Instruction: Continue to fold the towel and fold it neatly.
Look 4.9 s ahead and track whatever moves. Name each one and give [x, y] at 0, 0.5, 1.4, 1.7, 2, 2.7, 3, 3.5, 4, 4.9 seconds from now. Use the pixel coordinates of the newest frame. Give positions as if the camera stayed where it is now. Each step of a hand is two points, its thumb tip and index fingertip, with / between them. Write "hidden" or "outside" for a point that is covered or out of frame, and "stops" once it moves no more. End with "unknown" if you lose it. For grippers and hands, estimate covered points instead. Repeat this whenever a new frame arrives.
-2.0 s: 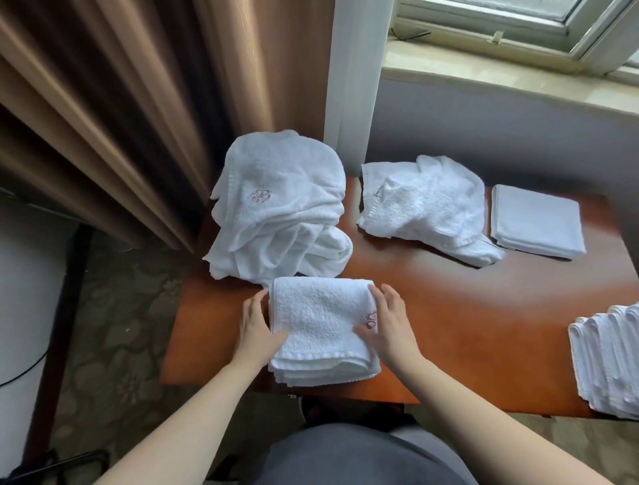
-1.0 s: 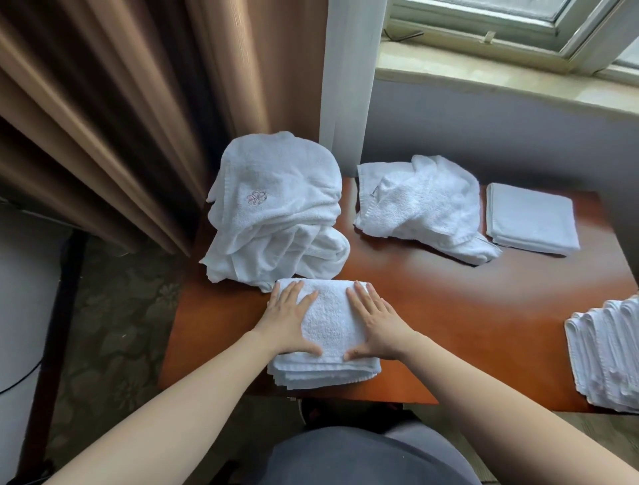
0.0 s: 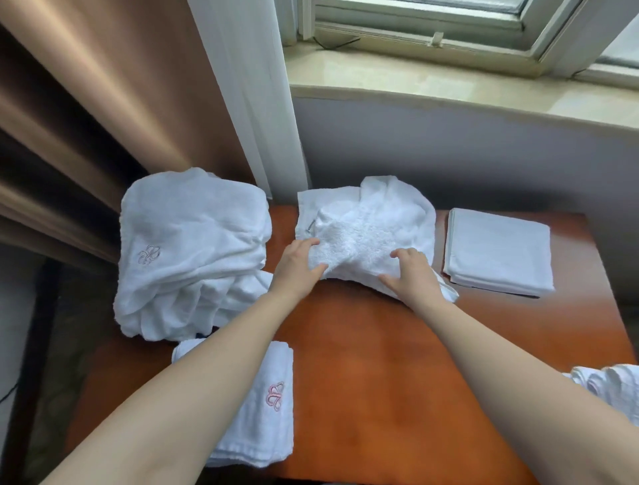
white towel with pale red flower emblem: [371, 228] [372, 226] [368, 259] [368, 277] [359, 296] [369, 267] [366, 241] [342, 317] [341, 316] [364, 198]
left hand: [326, 264]/[318, 242] [334, 264]/[319, 248] [344, 262]/[342, 294] [346, 298]/[343, 304] [335, 306]/[331, 309] [299, 259]/[319, 250] [266, 206]/[292, 189] [269, 289]/[268, 294] [272, 292]/[271, 305] [115, 34]/[131, 50]
right hand: [379, 277]/[393, 258] [395, 264]/[396, 268] [378, 271]/[387, 289] [331, 327]/[353, 347] [380, 251]/[384, 260] [441, 220]/[438, 225] [473, 233]/[472, 223] [395, 311]/[413, 316] [381, 312]/[394, 311] outside

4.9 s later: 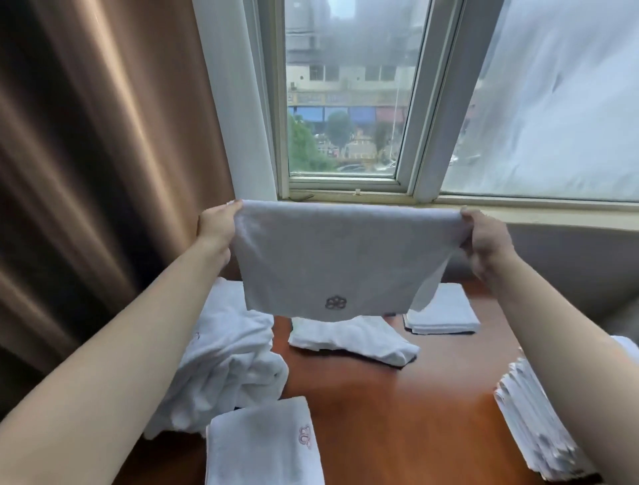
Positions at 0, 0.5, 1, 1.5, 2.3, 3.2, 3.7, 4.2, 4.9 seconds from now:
white towel with pale red flower emblem: [344, 258] [341, 269] [346, 245] [355, 239] [403, 256] [457, 434] [420, 400] [413, 389] [413, 389]
left hand: [243, 200]/[249, 204] [256, 210]/[242, 205] [248, 179]/[233, 175] [263, 183]/[261, 164] [299, 215]/[296, 215] [322, 374]/[319, 370] [316, 343]/[315, 346] [362, 449]/[362, 431] [393, 436]/[391, 428]
right hand: [462, 210]/[459, 213] [458, 213]/[458, 215] [455, 203]/[457, 199] [476, 184]/[471, 179] [500, 216]/[494, 215] [499, 345]/[507, 352] [473, 333]/[466, 334] [448, 429]/[444, 422] [480, 449]/[485, 445]

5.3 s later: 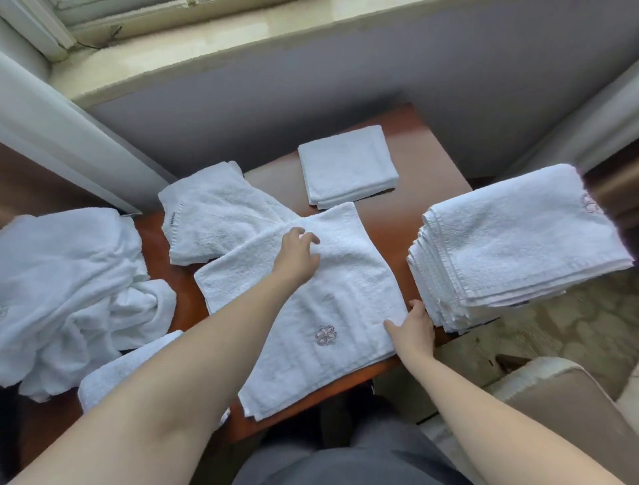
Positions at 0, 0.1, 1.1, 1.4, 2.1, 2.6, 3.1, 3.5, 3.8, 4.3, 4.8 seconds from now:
white towel with pale red flower emblem: [310, 305] [318, 304] [357, 281] [346, 295] [304, 309] [297, 319] [298, 321] [302, 317] [296, 313] [279, 300] [276, 299]
left hand: [314, 252]/[315, 241] [318, 227]/[321, 216] [372, 181]/[372, 186] [354, 172]/[340, 187] [243, 247]/[243, 243] [296, 316]/[271, 327] [280, 338]/[273, 352] [292, 318]/[269, 331] [287, 319]/[280, 314] [256, 297]/[235, 278] [243, 305]/[232, 291]
right hand: [385, 320]/[410, 307] [385, 321]/[397, 320] [432, 337]/[438, 336] [404, 351]/[415, 355] [319, 391]/[318, 384] [346, 308]/[352, 300] [344, 313]/[356, 300] [331, 297]/[342, 300] [331, 290]/[330, 290] [328, 277]/[314, 255] [323, 278]/[315, 259]

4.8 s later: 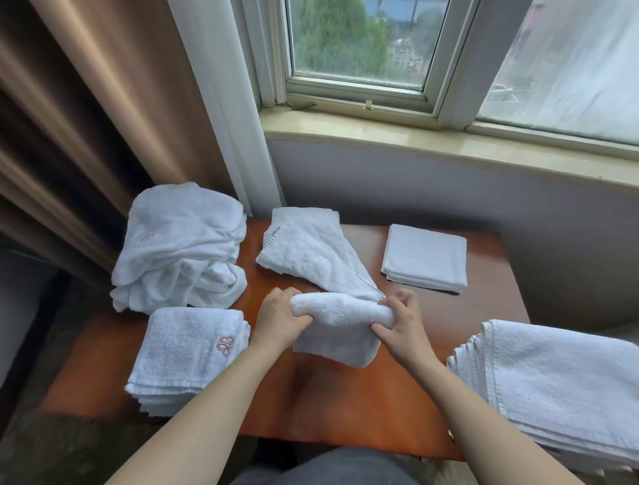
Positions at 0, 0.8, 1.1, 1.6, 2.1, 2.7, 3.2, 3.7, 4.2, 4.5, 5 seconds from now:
white towel with pale red flower emblem: [339, 322] [337, 375] [337, 378] [338, 397] [342, 384] [351, 360] [268, 319] [196, 341] [199, 348] [193, 349] [204, 355]
left hand: [306, 316]/[302, 302] [311, 368]/[291, 360] [305, 357]/[295, 365] [310, 388]/[283, 368] [320, 376]/[303, 370] [324, 355]/[319, 348] [229, 307]/[232, 301] [153, 339]/[152, 337] [149, 349]/[155, 342] [156, 354]/[171, 301] [165, 355]/[181, 296]
right hand: [377, 329]/[378, 310] [363, 366]/[379, 373] [371, 366]/[373, 372] [369, 395]/[384, 393] [365, 374]/[375, 378] [379, 349]/[382, 353] [294, 308]/[292, 314] [210, 328]/[224, 332] [209, 341]/[229, 335] [178, 359]/[217, 303] [188, 357]/[222, 303]

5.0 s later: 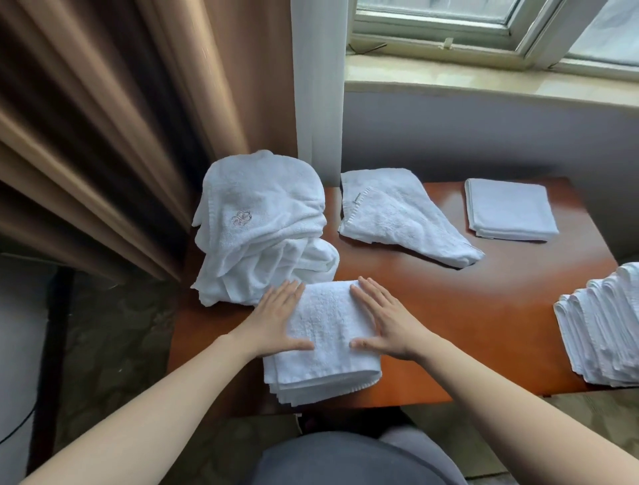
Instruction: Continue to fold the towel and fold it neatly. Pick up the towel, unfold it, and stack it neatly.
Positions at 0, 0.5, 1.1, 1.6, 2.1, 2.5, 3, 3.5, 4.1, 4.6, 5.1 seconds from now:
white towel with bright red flower emblem: [401, 218] [401, 218] [397, 219] [414, 220] [435, 166] [421, 180] [418, 229] [432, 217] [423, 219] [433, 208] [464, 152]
left hand: [315, 345]/[304, 280] [372, 257]/[358, 234] [362, 235]/[355, 232] [377, 238]/[370, 238] [393, 107]/[392, 116] [420, 93]/[404, 87] [368, 219]/[335, 227] [387, 154]/[389, 162] [386, 201]/[371, 203] [389, 178]/[389, 181] [383, 82]/[387, 63]
right hand: [348, 343]/[354, 282] [413, 257]/[420, 239] [415, 234]/[423, 226] [455, 220]/[466, 225] [502, 123]/[496, 140] [494, 158]/[483, 167] [478, 230]/[477, 240] [497, 216]/[498, 220] [491, 215]/[490, 230] [505, 212]/[503, 213] [571, 107]/[566, 115]

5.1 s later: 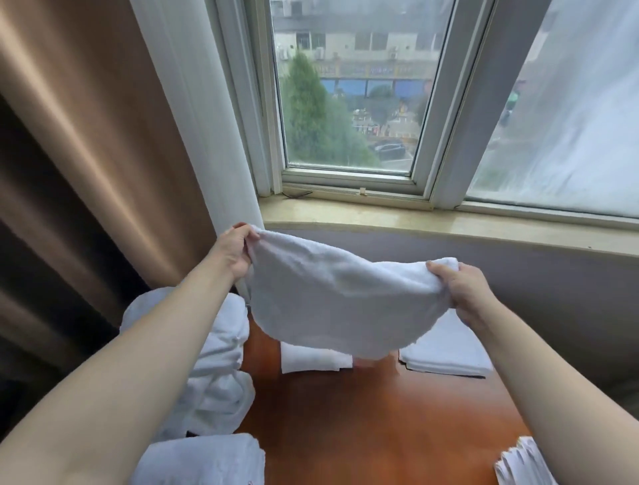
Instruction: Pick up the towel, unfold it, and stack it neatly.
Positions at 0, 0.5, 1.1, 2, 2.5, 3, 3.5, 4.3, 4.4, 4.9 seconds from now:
white towel with bright red flower emblem: [344, 298] [305, 301] [293, 300] [370, 332] [391, 353] [414, 445] outside [387, 474] stops
left hand: [258, 243]/[250, 234] [209, 214]/[219, 222] [174, 167]/[163, 169] [240, 252]/[240, 235] [270, 298]/[271, 280] [250, 408]/[245, 401] [269, 430]/[268, 429] [321, 469]/[328, 439] [316, 481]/[326, 448] [350, 449]/[352, 429]
right hand: [426, 263]/[428, 269] [423, 222]/[420, 222] [472, 207]/[487, 201] [513, 262]/[510, 243] [509, 303]/[500, 285] [536, 384]/[553, 401] [489, 423]/[495, 434] [436, 476]/[431, 445] outside/[432, 458] outside

